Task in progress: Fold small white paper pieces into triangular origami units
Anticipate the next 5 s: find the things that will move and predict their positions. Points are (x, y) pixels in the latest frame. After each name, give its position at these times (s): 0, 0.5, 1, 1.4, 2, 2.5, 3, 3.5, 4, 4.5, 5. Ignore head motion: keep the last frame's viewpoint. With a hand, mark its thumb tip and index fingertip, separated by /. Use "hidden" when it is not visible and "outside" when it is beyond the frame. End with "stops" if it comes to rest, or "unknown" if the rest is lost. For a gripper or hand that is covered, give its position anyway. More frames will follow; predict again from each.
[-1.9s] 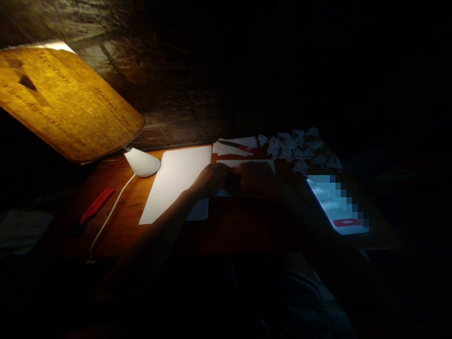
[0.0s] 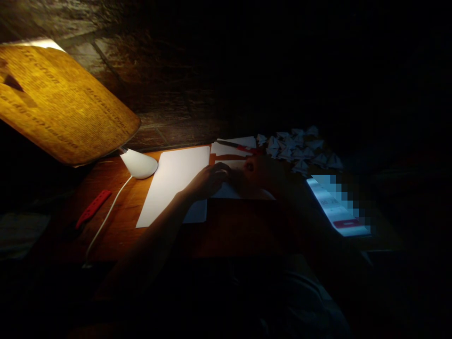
right hand: (246, 168)/(245, 171) (241, 171)/(245, 174) (238, 171)/(241, 173) (235, 170)/(240, 170) (234, 170)/(236, 171) (238, 171)/(237, 173) (235, 171)/(234, 175) (235, 176)/(234, 179) (240, 177)/(233, 181) (247, 177)/(235, 180) (247, 176)/(237, 178)

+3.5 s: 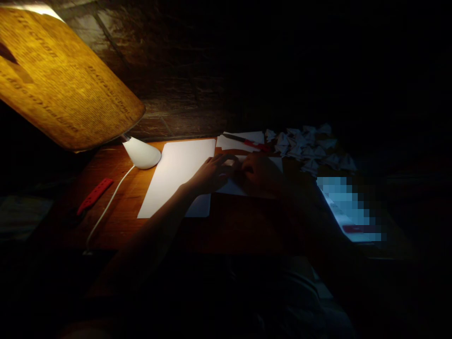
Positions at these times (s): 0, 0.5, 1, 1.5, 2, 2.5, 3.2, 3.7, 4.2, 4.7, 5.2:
left hand: (225, 177)/(233, 177) (225, 177)/(233, 175) (225, 176)/(232, 174) (225, 177)/(235, 174) (226, 176)/(240, 168) (228, 176)/(240, 172) (223, 178)/(239, 169) (224, 178)/(236, 172) (225, 176)/(238, 168) (225, 176)/(235, 170) (226, 176)/(236, 172)
right hand: (240, 172)/(238, 174) (245, 172)/(238, 177) (253, 173)/(240, 176) (253, 172)/(241, 173) (253, 178)/(245, 179) (253, 168)/(247, 169) (247, 172)/(244, 173) (249, 170)/(247, 170) (248, 170)/(244, 171) (246, 170)/(244, 171) (246, 167)/(244, 167)

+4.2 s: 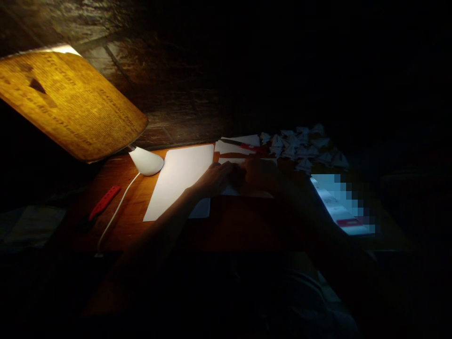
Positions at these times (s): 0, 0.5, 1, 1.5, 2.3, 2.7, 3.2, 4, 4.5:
left hand: (225, 179)/(236, 171) (225, 179)/(234, 173) (226, 179)/(235, 175) (228, 176)/(235, 179) (233, 181)/(239, 181) (232, 183)/(239, 184) stops

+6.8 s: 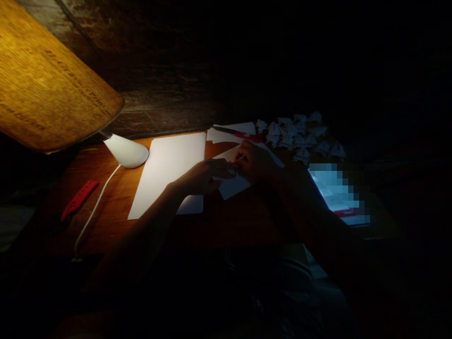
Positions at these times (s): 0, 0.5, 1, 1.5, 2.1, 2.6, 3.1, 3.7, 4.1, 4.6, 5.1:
small folded white paper piece: (234, 169) (233, 168) (233, 167) (232, 167) (233, 167) (233, 167) (234, 166) (231, 167) (229, 168) (231, 166) (232, 158)
left hand: (218, 181)/(235, 180) (218, 181)/(234, 179) (219, 182)/(238, 175) (219, 182)/(238, 175) (220, 181)/(238, 176) (220, 180)/(238, 177) (220, 180)/(237, 178) (220, 179)/(237, 177) (219, 178)/(237, 178) (219, 179)/(237, 178) (221, 166)/(229, 153)

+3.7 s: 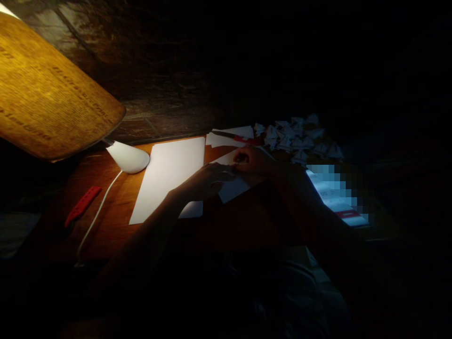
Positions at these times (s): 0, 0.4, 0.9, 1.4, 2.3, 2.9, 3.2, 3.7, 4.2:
small folded white paper piece: (230, 170) (229, 172) (230, 169) (231, 162) (224, 160) (224, 160) (225, 159) (224, 158) (221, 166)
left hand: (220, 182)/(236, 180) (219, 182)/(236, 182) (218, 182)/(236, 181) (220, 170)/(228, 157) (224, 162)/(217, 170) (225, 164)/(216, 173) (224, 163)/(216, 172) (222, 163)/(215, 166) (222, 165)/(213, 167)
right hand: (234, 169)/(233, 164) (234, 168)/(234, 164) (232, 167)/(232, 161) (232, 167)/(233, 161) (221, 167)/(228, 166) (217, 169)/(228, 168) (219, 168)/(228, 164) (219, 166)/(229, 163) (217, 167)/(223, 168)

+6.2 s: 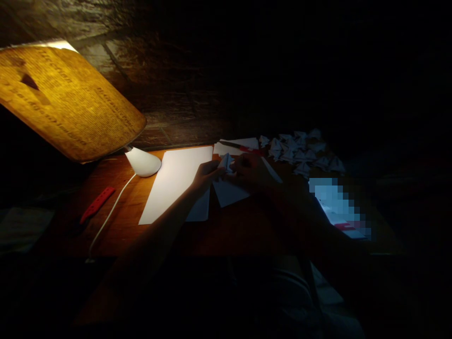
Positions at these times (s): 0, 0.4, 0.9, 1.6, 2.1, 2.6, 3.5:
right hand: (227, 166)/(236, 166) (229, 169)/(227, 168) (228, 171)/(228, 168) (228, 171)/(231, 171) (229, 172)/(231, 170) (230, 173)/(233, 174) (228, 170)/(234, 160)

